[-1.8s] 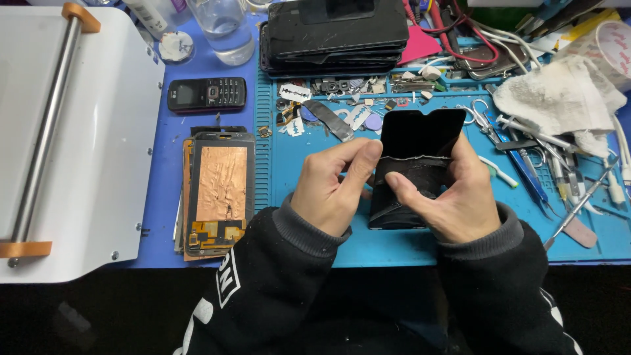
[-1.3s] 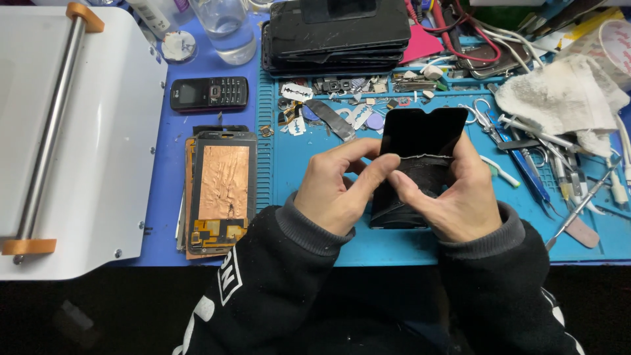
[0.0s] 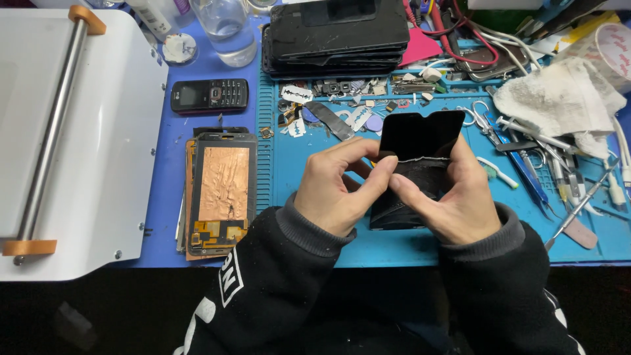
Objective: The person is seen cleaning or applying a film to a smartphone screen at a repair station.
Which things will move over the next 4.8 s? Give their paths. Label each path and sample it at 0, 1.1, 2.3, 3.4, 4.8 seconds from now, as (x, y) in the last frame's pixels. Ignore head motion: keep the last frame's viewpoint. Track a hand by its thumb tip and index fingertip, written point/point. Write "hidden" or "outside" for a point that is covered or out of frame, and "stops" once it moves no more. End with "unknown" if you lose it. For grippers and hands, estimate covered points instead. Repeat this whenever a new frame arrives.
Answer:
left hand: (390, 167)/(393, 160) (385, 156)/(399, 164) stops
right hand: (397, 185)/(412, 135) (403, 160)/(418, 146) (420, 160)/(419, 147) (430, 154)/(418, 139) (434, 167)/(418, 132)

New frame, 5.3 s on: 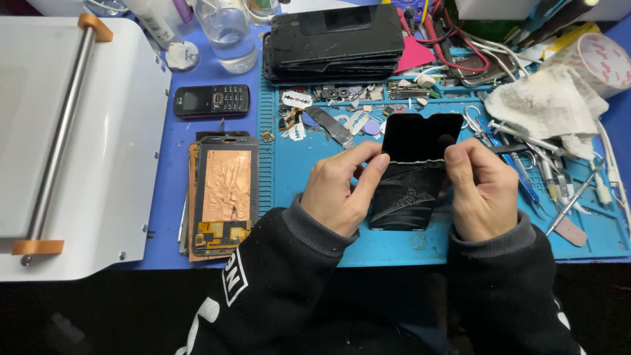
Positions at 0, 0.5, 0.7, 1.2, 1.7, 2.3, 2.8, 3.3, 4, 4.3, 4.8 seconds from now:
left hand: (384, 162)/(386, 160) (380, 160)/(389, 161) (380, 160)/(391, 160) (389, 163)/(391, 163) (385, 169)/(393, 156) (386, 162)/(393, 153) (385, 175)/(386, 171) (397, 166)/(395, 160) stops
right hand: (450, 151)/(444, 170) (447, 164)/(426, 168) (440, 151)/(430, 172) (447, 165)/(433, 159) (461, 166)/(462, 151) (447, 157)/(447, 156) (447, 166)/(447, 161) (463, 171)/(441, 160) (465, 167)/(439, 151) (450, 164)/(442, 157) (444, 165)/(444, 171)

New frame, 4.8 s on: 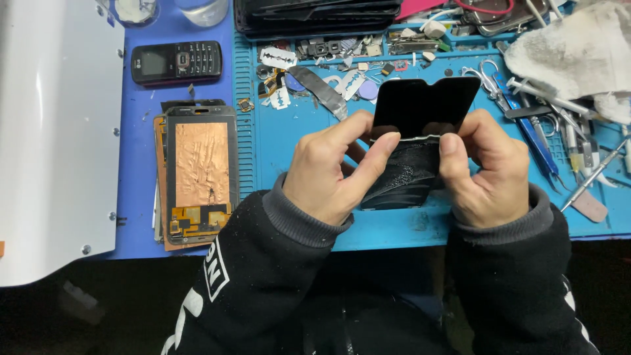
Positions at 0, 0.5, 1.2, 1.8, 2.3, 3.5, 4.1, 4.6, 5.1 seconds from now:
right hand: (447, 141)/(446, 148) (443, 133)/(444, 154) (438, 142)/(426, 131) (442, 145)/(424, 127) (440, 140)/(428, 126) (430, 138)/(418, 110) (432, 149)/(416, 116) (426, 145)/(411, 127) (414, 148)/(410, 131)

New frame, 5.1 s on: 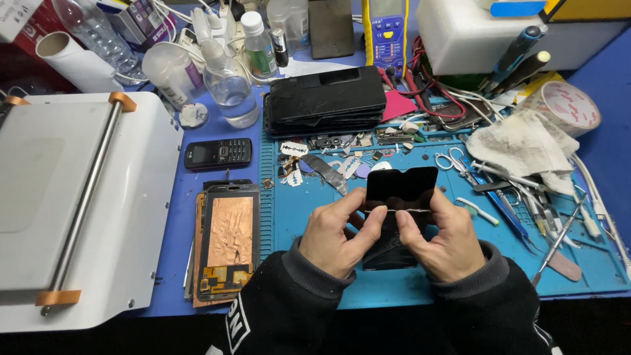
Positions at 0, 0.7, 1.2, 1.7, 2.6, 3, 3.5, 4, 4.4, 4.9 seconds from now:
left hand: (383, 209)/(385, 207) (384, 210)/(382, 214) (382, 208)/(378, 214) (382, 208)/(380, 213) (371, 207)/(383, 216) (386, 211)/(388, 208) (378, 200)/(377, 208) (368, 201)/(378, 215) (377, 208)/(379, 211) (377, 201)/(375, 217)
right hand: (402, 213)/(397, 200) (407, 208)/(399, 196) (397, 211)/(398, 200) (395, 211)/(397, 199) (392, 217)/(395, 199) (390, 218)/(394, 199) (394, 218)/(398, 199) (392, 218)/(396, 201) (391, 217)/(396, 202) (397, 217)/(401, 204)

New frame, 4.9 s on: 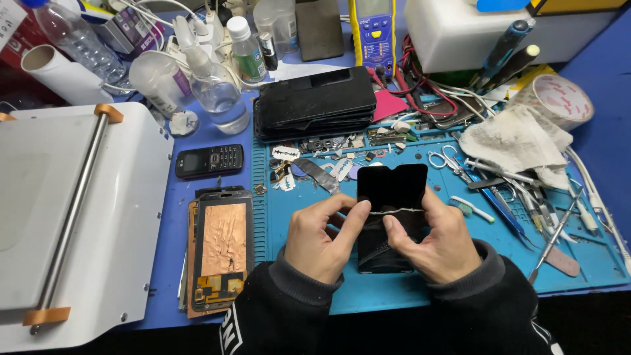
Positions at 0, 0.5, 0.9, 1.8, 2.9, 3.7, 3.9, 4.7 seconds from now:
left hand: (365, 203)/(365, 219) (363, 206)/(367, 217) (359, 211)/(368, 219) (353, 208)/(373, 217) (356, 211)/(361, 194) (364, 222)/(365, 214) (364, 226)/(368, 213) (362, 232)/(370, 204)
right hand: (387, 218)/(391, 204) (387, 218)/(389, 206) (387, 219)/(391, 209) (392, 221)/(396, 206) (390, 216)/(389, 188) (396, 222)/(398, 200) stops

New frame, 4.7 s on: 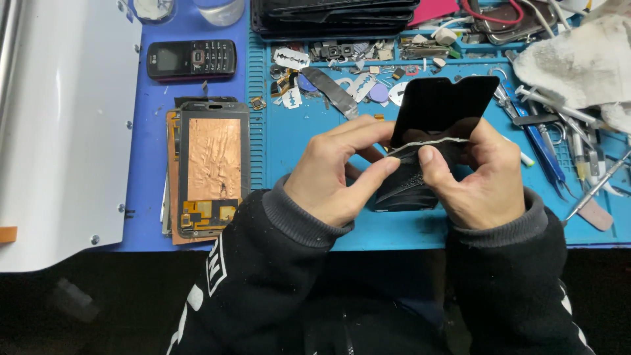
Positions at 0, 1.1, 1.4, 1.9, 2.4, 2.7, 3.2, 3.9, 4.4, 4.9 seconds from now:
black notched smartphone screen with peeling film: (430, 144) (426, 143) (426, 146) (427, 144) (425, 147) (424, 153) (426, 157) (429, 149) stops
left hand: (389, 168)/(406, 134) (389, 142)/(400, 127) (387, 156)/(402, 134) (389, 144)/(392, 138) (388, 156)/(393, 143) (390, 158)/(395, 148) (393, 155)/(402, 155) (388, 146)/(407, 146) (386, 152)/(397, 142) (387, 152)/(397, 143)
right hand: (429, 157)/(432, 132) (421, 155)/(426, 123) (421, 159)/(427, 130) (424, 158)/(430, 128) (419, 149)/(421, 130) (406, 156)/(422, 128) (408, 149)/(422, 132) (413, 145)/(430, 115) (449, 161)/(447, 100) (435, 155)/(443, 103)

